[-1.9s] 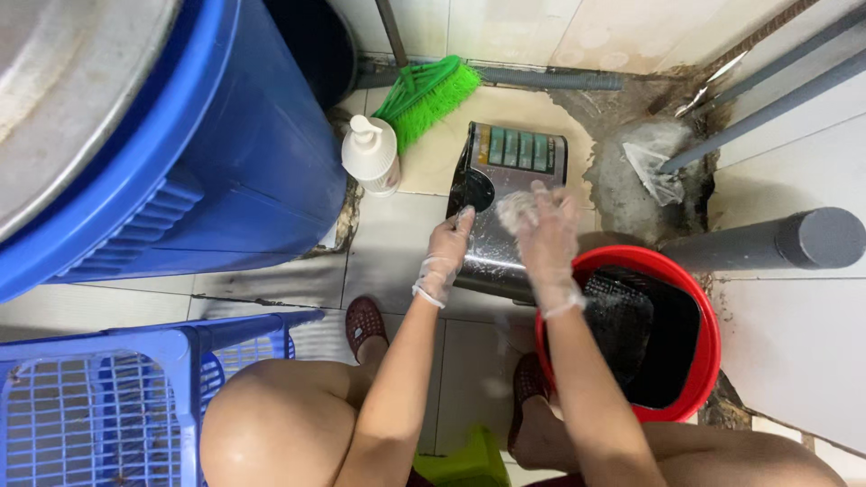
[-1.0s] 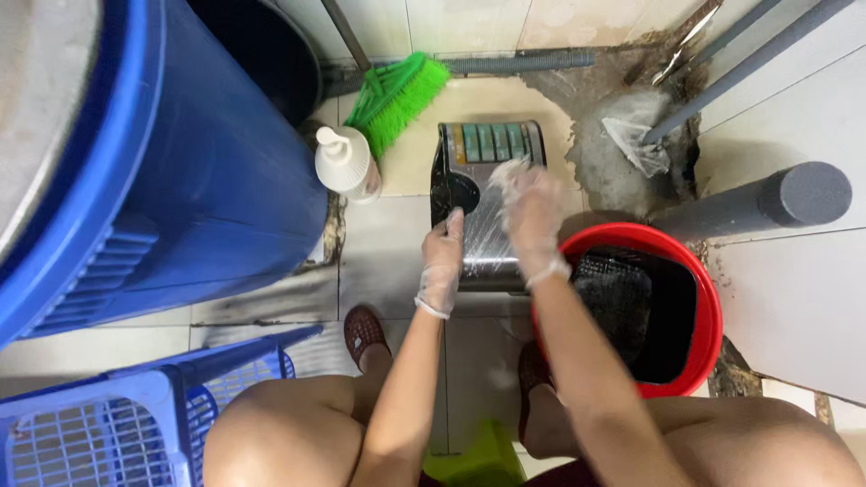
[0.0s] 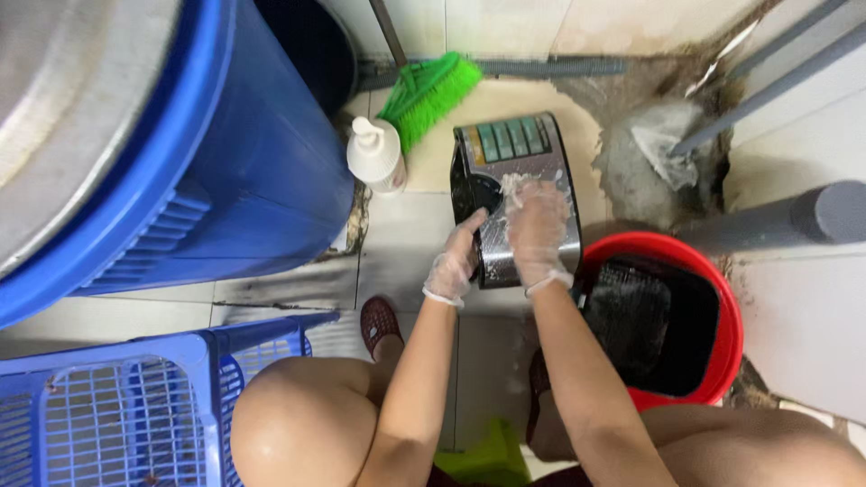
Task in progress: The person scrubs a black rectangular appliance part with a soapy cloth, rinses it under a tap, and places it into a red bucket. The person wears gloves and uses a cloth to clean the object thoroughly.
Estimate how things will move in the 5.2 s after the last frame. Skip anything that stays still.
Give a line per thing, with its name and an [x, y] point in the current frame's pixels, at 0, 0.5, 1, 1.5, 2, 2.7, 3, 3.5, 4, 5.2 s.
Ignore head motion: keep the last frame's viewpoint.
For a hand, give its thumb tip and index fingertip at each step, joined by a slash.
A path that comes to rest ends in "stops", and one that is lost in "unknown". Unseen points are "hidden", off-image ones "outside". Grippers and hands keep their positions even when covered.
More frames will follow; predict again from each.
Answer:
black and silver appliance housing: [516, 200] [517, 198] [500, 184] [495, 211] [487, 204] [494, 207] [487, 205] [491, 206] [496, 202] [506, 205]
soapy white cloth: [520, 192] [491, 209] [556, 184] [569, 171] [545, 153] [536, 195] [560, 181] [541, 200] [542, 206] [585, 183]
left hand: [481, 213]/[494, 218] [476, 205]/[495, 212] [494, 218]/[485, 216] [466, 188]/[476, 196] [475, 188]/[464, 175] [482, 196]/[465, 184] [484, 199]/[462, 189] [483, 205]/[464, 193] [491, 204]/[469, 189] [496, 209]/[476, 196]
right hand: [509, 214]/[516, 199] [488, 225]/[494, 208] [550, 194]/[561, 178] [555, 188]/[561, 172] [530, 165]/[543, 147] [533, 193]/[537, 184] [551, 192]/[560, 176] [542, 202]/[545, 194] [542, 210]/[547, 202] [582, 181]/[584, 187]

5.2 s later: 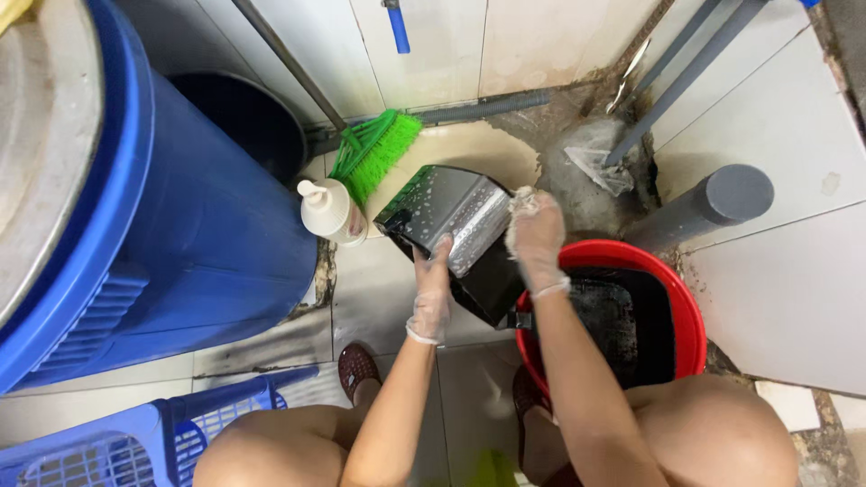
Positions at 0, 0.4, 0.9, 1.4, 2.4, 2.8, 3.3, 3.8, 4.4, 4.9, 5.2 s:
black and silver appliance housing: [456, 239] [453, 241] [459, 258] [453, 257] [457, 254] [457, 259] [461, 251] stops
soapy white cloth: [522, 208] [436, 242] [478, 223] [471, 231] [492, 224] [477, 244] [484, 207] [459, 237] [425, 235] [430, 240] [419, 251]
left hand: [445, 245]/[429, 235] [423, 243]/[429, 239] [430, 238]/[426, 241] [422, 235]/[417, 240] [416, 239]/[415, 244] [413, 240]/[408, 245] [416, 239]/[411, 246] [408, 241]/[422, 251] [386, 249]/[414, 250] [397, 248]/[421, 272] [399, 246]/[422, 268]
right hand: [519, 207]/[523, 212] [432, 259]/[438, 246] [468, 215]/[474, 226] [469, 254]/[477, 222] [485, 213]/[487, 218] [466, 259]/[473, 228] [486, 213]/[480, 198] [454, 243]/[450, 239] [419, 250]/[418, 237] [426, 247]/[415, 240] [421, 278]/[412, 253]

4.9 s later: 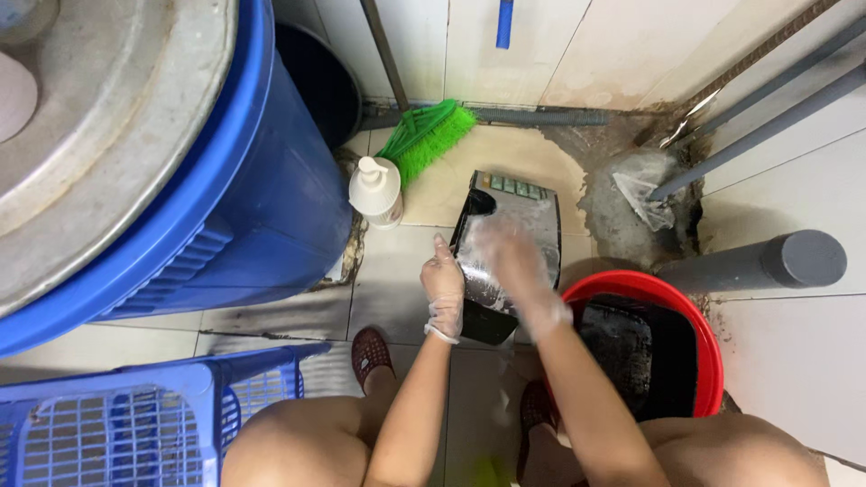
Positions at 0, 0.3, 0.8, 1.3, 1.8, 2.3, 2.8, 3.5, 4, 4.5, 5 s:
soapy white cloth: [482, 238] [469, 247] [478, 237] [531, 215] [555, 224] [534, 265] [527, 233] [483, 255] [498, 233] [515, 234] [519, 237]
left hand: [439, 239]/[454, 267] [439, 237]/[455, 264] [455, 237]/[461, 257] [470, 226]/[465, 241] [468, 218]/[469, 228] [465, 231]/[453, 237] [438, 244]/[431, 256] [463, 236]/[439, 252] [462, 234]/[438, 249] [462, 240]/[438, 254] [464, 242]/[442, 257]
right hand: [477, 244]/[467, 236] [466, 274]/[462, 248] [471, 250]/[472, 230] [526, 221]/[524, 201] [544, 241]/[556, 210] [530, 283]/[528, 253] [532, 248]/[537, 211] [478, 273]/[477, 254] [481, 247]/[492, 231] [517, 220]/[513, 229] [519, 242]/[517, 225]

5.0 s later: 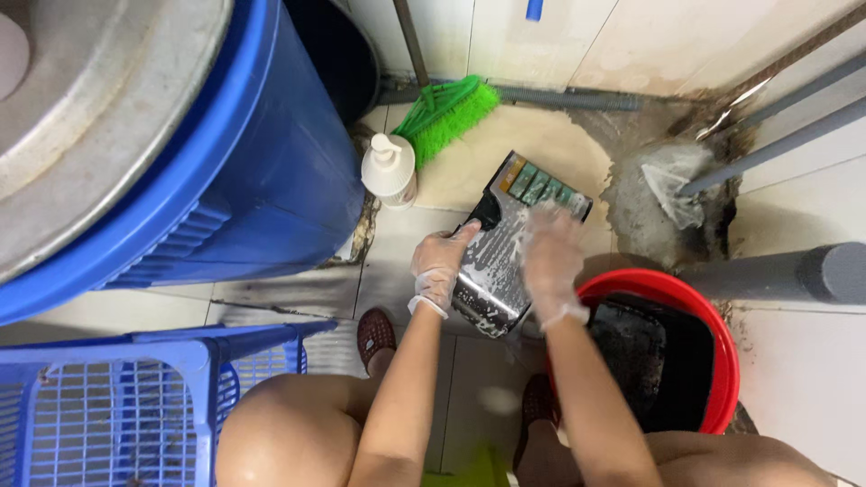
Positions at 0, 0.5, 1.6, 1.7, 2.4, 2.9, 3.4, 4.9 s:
soapy white cloth: [539, 223] [564, 222] [555, 256] [540, 268] [539, 266] [535, 271] [541, 273] [550, 259]
right hand: [538, 228]/[537, 210] [559, 248]/[556, 220] [553, 268]/[547, 242] [535, 295]/[530, 269] [542, 269]/[531, 268] [545, 273]/[549, 263] [549, 289]/[541, 263] [551, 269]/[554, 245]

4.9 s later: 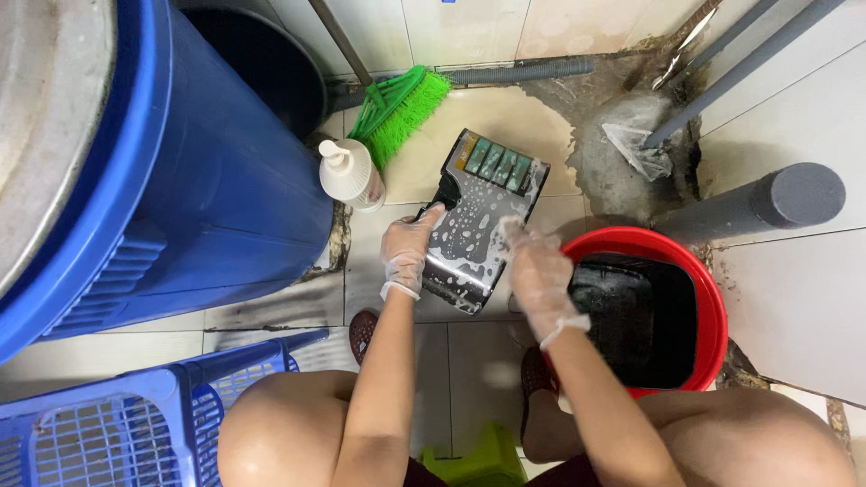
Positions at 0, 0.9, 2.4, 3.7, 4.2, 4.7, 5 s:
black and silver appliance housing: [480, 221] [480, 221] [487, 221] [475, 228] [475, 240] [476, 239] [485, 235]
soapy white cloth: [511, 233] [505, 247] [484, 222] [464, 217] [443, 185] [439, 185] [475, 224]
left hand: [441, 209]/[415, 222] [441, 213]/[419, 229] [415, 211]/[440, 231] [423, 220]/[419, 231] [422, 224]/[426, 231] [423, 227]/[425, 235] [428, 230]/[431, 239]
right hand: [513, 243]/[514, 219] [515, 246]/[512, 241] [478, 241]/[472, 223] [463, 243]/[458, 213] [448, 195]/[436, 181] [437, 193]/[424, 179] [475, 235]/[464, 215]

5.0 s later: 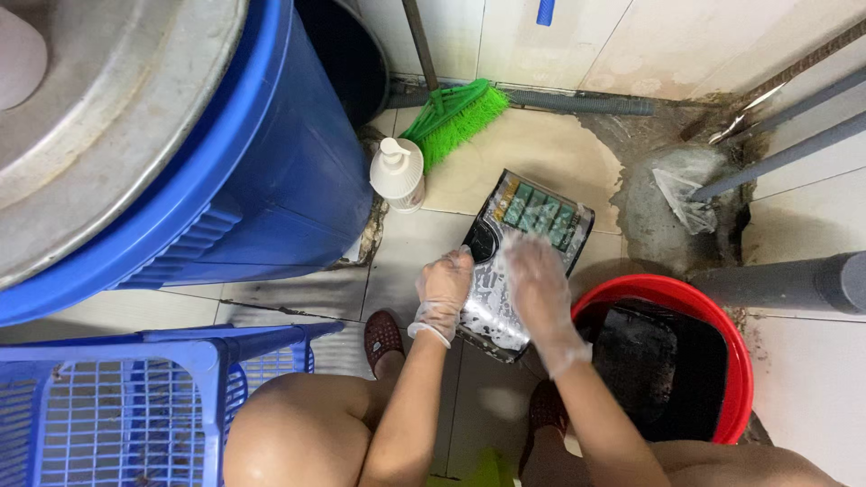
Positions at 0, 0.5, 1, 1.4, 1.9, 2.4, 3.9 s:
black and silver appliance housing: [520, 262] [518, 265] [516, 288] [495, 304] [519, 268] [521, 263] [503, 266]
soapy white cloth: [518, 252] [505, 249] [563, 226] [565, 263] [508, 265] [522, 226] [532, 197]
left hand: [464, 247]/[463, 256] [466, 235]/[463, 250] [469, 260]/[461, 269] [478, 236]/[473, 256] [477, 243]/[486, 264] [470, 244]/[481, 265] [471, 246]/[459, 254]
right hand: [516, 263]/[509, 241] [495, 272]/[497, 251] [559, 226]/[561, 210] [564, 261]/[567, 245] [503, 275]/[501, 265] [502, 257]/[505, 233] [514, 194]/[530, 198]

